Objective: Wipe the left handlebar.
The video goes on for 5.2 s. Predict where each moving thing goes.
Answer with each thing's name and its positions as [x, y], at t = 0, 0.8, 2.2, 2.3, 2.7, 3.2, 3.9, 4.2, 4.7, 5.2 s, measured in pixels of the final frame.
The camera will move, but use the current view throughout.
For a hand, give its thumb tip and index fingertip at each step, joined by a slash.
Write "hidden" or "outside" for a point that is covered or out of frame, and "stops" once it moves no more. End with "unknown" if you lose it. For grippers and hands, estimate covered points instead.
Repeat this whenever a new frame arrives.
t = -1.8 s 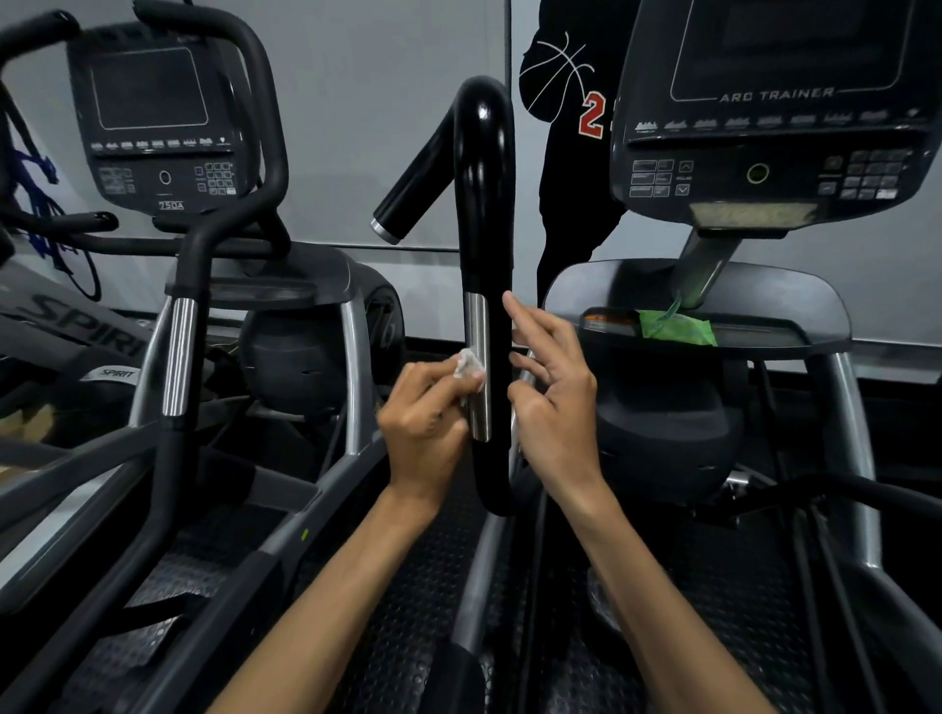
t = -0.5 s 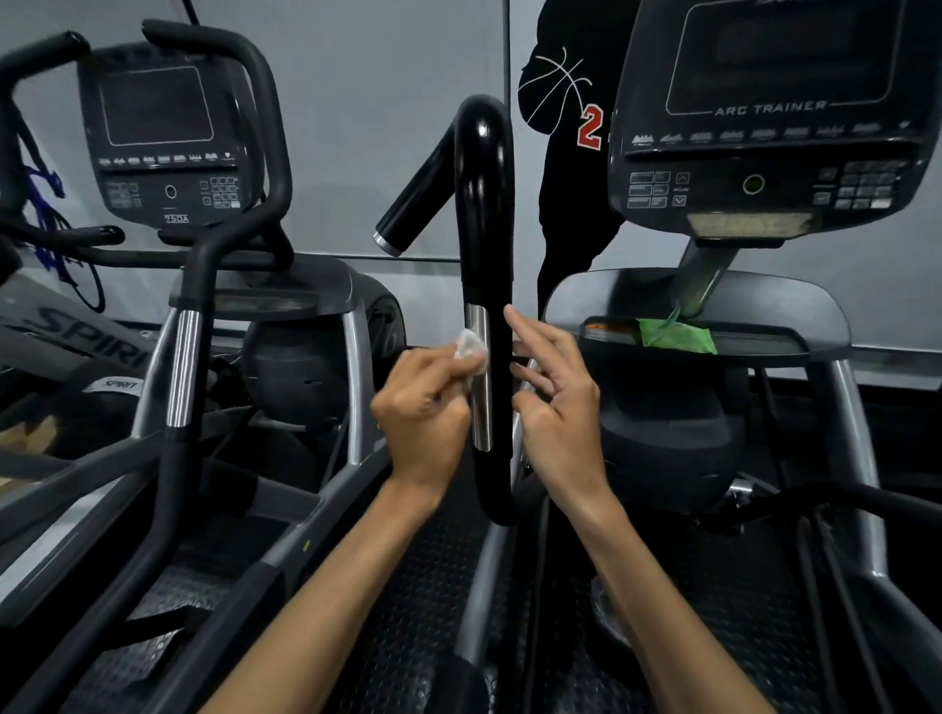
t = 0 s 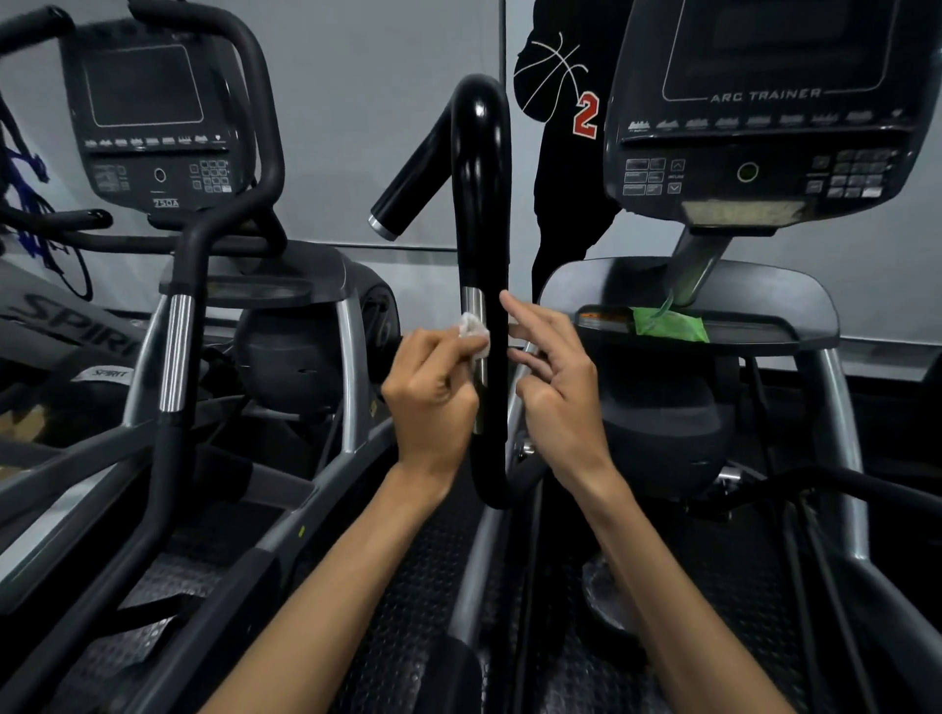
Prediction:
crumpled white wipe: [474, 331] [467, 377] [484, 399] [472, 377] [481, 375] [495, 370] [456, 354] [460, 399] [468, 412] [475, 397]
left hand: [459, 341]/[474, 336] [450, 391]/[465, 371] [462, 407]/[476, 386] [462, 381]/[468, 365] [478, 382]/[480, 367] [476, 379]/[491, 363] [459, 345]/[460, 340] [465, 387]/[465, 383] [456, 419]/[473, 406] [460, 413]/[476, 402]
right hand: [528, 386]/[502, 298] [502, 388]/[500, 342] [544, 372]/[507, 353] [543, 369]/[505, 349] [540, 371]/[506, 351] [543, 366]/[504, 339] [540, 367]/[503, 346] [542, 368]/[504, 344] [531, 376]/[502, 347] [520, 385]/[499, 355]

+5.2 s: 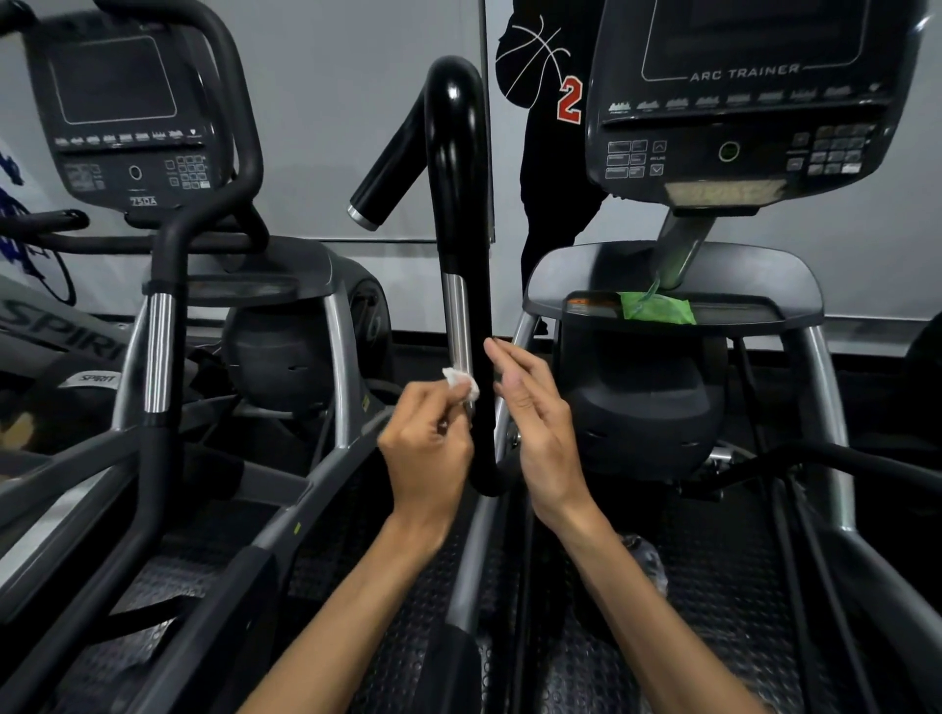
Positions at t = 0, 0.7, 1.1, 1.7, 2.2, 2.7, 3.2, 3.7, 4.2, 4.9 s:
crumpled white wipe: [461, 386] [468, 416] [462, 402] [456, 403] [465, 386] [465, 321] [449, 289] [471, 328] [449, 322] [453, 341]
left hand: [447, 402]/[462, 390] [453, 425]/[464, 421] [446, 417]/[457, 396] [437, 418]/[453, 398] [451, 399]/[463, 381] [448, 333]/[457, 308] [437, 301]/[447, 278] [453, 343]/[469, 320] [429, 331]/[443, 308] [444, 347]/[455, 330]
right hand: [504, 371]/[483, 342] [516, 370]/[483, 347] [517, 369]/[482, 347] [514, 371]/[482, 348] [513, 371]/[482, 350] [519, 364]/[484, 345] [523, 367]/[488, 350] [524, 363]/[485, 346] [517, 366]/[483, 348] [512, 365]/[481, 347]

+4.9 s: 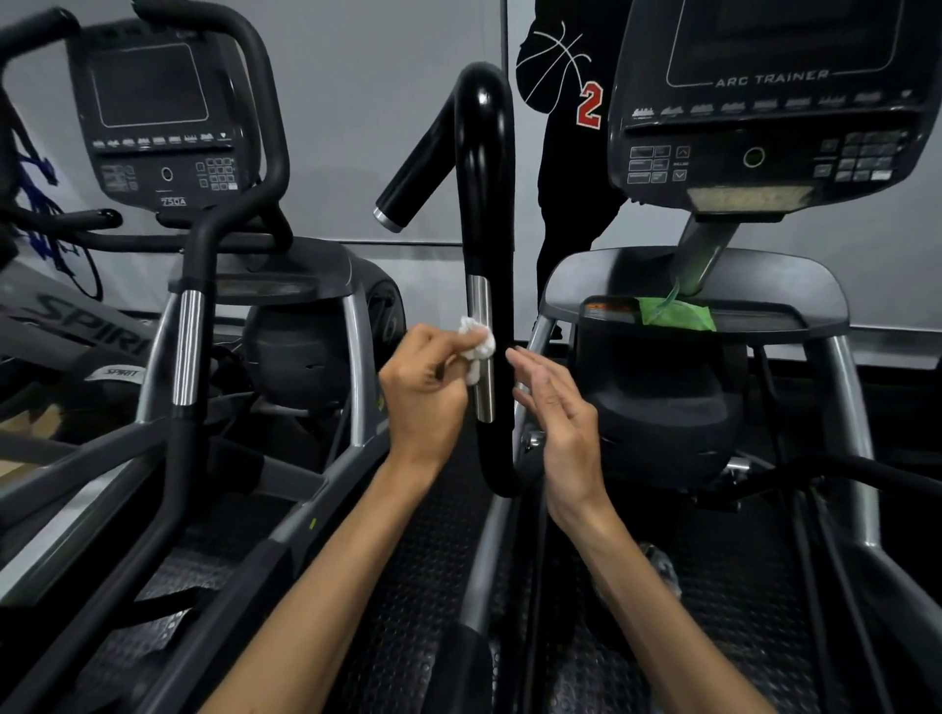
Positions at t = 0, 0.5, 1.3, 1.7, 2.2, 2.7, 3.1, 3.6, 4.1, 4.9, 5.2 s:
crumpled white wipe: [475, 342] [495, 385] [467, 403] [465, 405] [484, 403] [478, 425] [472, 424] [500, 433] [489, 400] [525, 263] [529, 266]
left hand: [467, 347]/[478, 330] [479, 391]/[484, 374] [467, 400]/[460, 378] [474, 425]/[469, 384] [484, 415]/[477, 400] [486, 426]/[474, 417] [484, 421]/[477, 407] [502, 437]/[494, 428] [492, 399]/[488, 387] [475, 252]/[474, 208] [475, 238]/[479, 178]
right hand: [535, 366]/[504, 348] [541, 371]/[503, 353] [540, 374]/[505, 355] [540, 374]/[506, 356] [544, 376]/[506, 360] [566, 382]/[524, 361] [555, 384]/[516, 366] [550, 388]/[519, 369] [530, 407]/[539, 385] [502, 266]/[519, 254] [513, 265]/[525, 254]

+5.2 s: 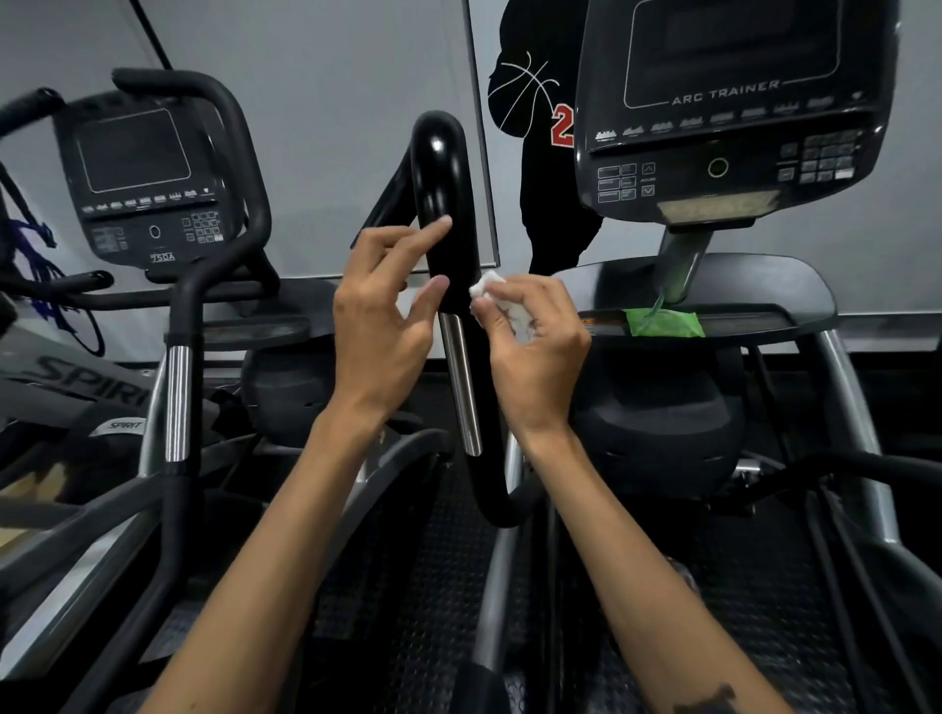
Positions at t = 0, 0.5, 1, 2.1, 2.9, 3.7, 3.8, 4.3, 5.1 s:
crumpled white wipe: [499, 299] [492, 332] [493, 300] [479, 331] [494, 316] [492, 323] [497, 330] [498, 309] [487, 343]
left hand: [442, 279]/[440, 221] [456, 267]/[437, 228] [458, 263]/[426, 231] [456, 265]/[462, 264] [455, 268]/[465, 268] [454, 268]/[467, 266] [455, 270]/[467, 267] [456, 270]/[468, 264] [455, 271]/[462, 274]
right hand: [483, 300]/[494, 288] [477, 330]/[483, 316] [484, 302]/[492, 294] [465, 330]/[469, 318] [484, 313]/[488, 304] [495, 317]/[490, 306] [494, 314]/[486, 303] [488, 309]/[488, 294] [473, 344]/[481, 328]

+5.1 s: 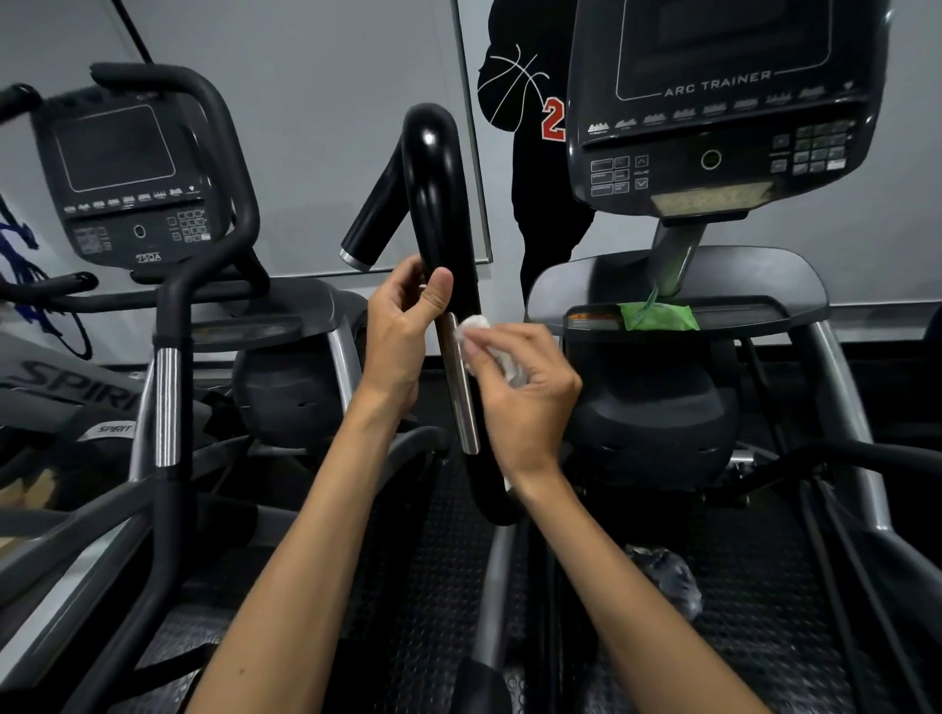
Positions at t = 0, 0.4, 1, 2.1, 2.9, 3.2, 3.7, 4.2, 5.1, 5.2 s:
crumpled white wipe: [483, 340] [494, 322] [501, 348] [499, 331] [485, 345] [493, 343] [501, 353] [484, 341] [496, 336] [486, 356]
left hand: [449, 267]/[457, 270] [449, 267]/[457, 275] [449, 268]/[460, 269] [448, 271]/[460, 274] [451, 273]/[456, 278] [452, 258]/[464, 276] [454, 260]/[457, 289] stops
right hand: [468, 341]/[476, 325] [481, 319]/[486, 308] [489, 339]/[491, 330] [488, 325]/[489, 316] [472, 344]/[476, 334] [477, 341]/[482, 331] [488, 352]/[492, 342] [475, 346]/[477, 336] [487, 339]/[492, 325] [475, 359]/[480, 345]

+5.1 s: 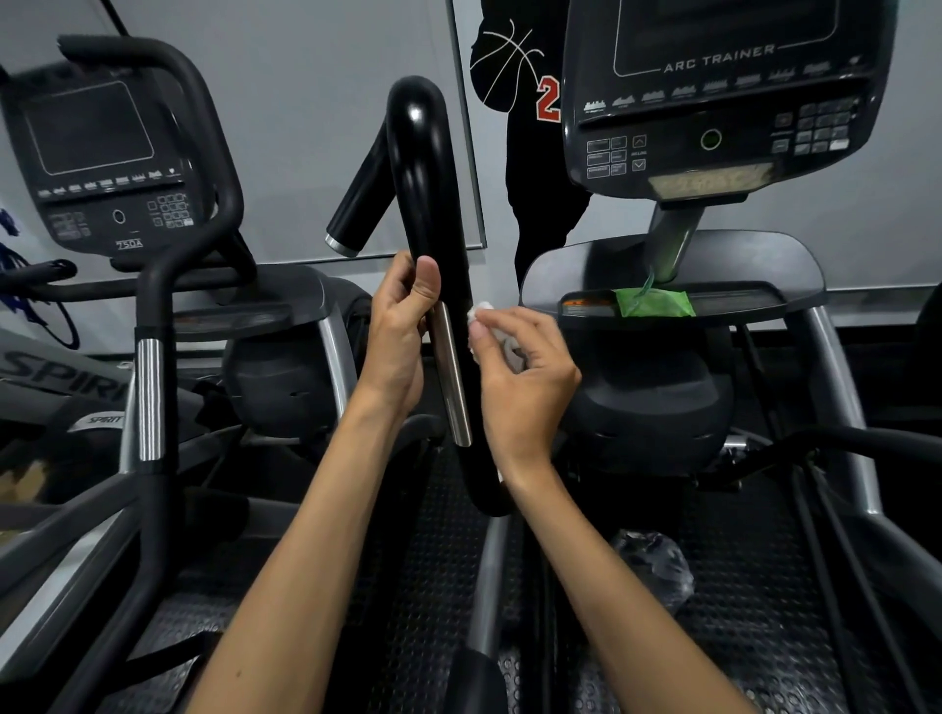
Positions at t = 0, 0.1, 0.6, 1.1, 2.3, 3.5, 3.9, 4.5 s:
crumpled white wipe: [487, 325] [477, 346] [490, 341] [470, 346] [486, 337] [473, 312] [466, 332] [483, 344]
right hand: [479, 328]/[483, 314] [466, 350]/[471, 335] [482, 344]/[487, 333] [458, 349]/[463, 337] [469, 312]/[447, 304] [466, 334]/[477, 304] [459, 356]/[470, 327] [487, 352]/[495, 329]

